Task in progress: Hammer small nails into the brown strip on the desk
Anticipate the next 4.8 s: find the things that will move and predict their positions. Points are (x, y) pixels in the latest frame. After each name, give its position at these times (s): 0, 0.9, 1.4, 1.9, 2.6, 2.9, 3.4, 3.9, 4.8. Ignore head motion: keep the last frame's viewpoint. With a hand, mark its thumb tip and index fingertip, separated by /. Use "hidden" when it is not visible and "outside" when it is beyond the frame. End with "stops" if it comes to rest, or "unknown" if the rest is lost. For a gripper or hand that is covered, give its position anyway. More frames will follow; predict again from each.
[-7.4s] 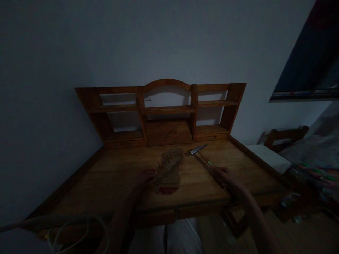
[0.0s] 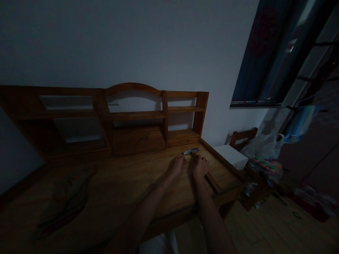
wooden-handled hammer: (202, 169) (202, 170) (191, 165) (124, 169) (90, 190) (89, 195) stops
right hand: (197, 159)/(197, 158) (196, 160)/(198, 158) (189, 162)/(187, 156) (128, 166)/(128, 164) (93, 178)/(96, 167) (83, 172)/(84, 167) (70, 179)/(62, 177) (65, 180)/(61, 180) (77, 170)/(75, 171)

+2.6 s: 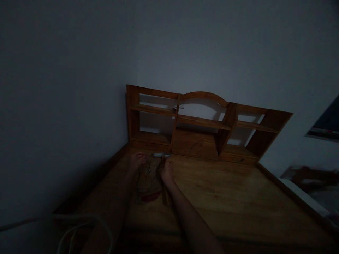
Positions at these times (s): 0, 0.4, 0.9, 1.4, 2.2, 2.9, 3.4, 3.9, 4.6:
left hand: (148, 155)/(144, 155) (149, 157)/(146, 157) (147, 161)/(149, 159) (147, 162)/(149, 160) (150, 160)/(149, 160) (148, 157)/(147, 159) (150, 158)/(149, 160) (152, 156)/(150, 154) (154, 159)/(152, 157)
right hand: (162, 167)/(164, 158) (160, 160)/(159, 156) (151, 163)/(148, 159) (149, 162)/(147, 161) (155, 157)/(153, 157) (152, 161)/(149, 159) (151, 162)/(148, 161) (156, 155)/(156, 155) (156, 156)/(156, 156)

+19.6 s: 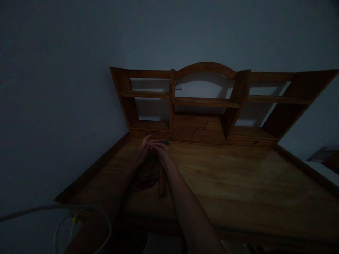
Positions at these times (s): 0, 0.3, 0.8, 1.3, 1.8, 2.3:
left hand: (153, 142)/(154, 135) (154, 143)/(155, 135) (151, 141)/(153, 139) (150, 141)/(151, 140) stops

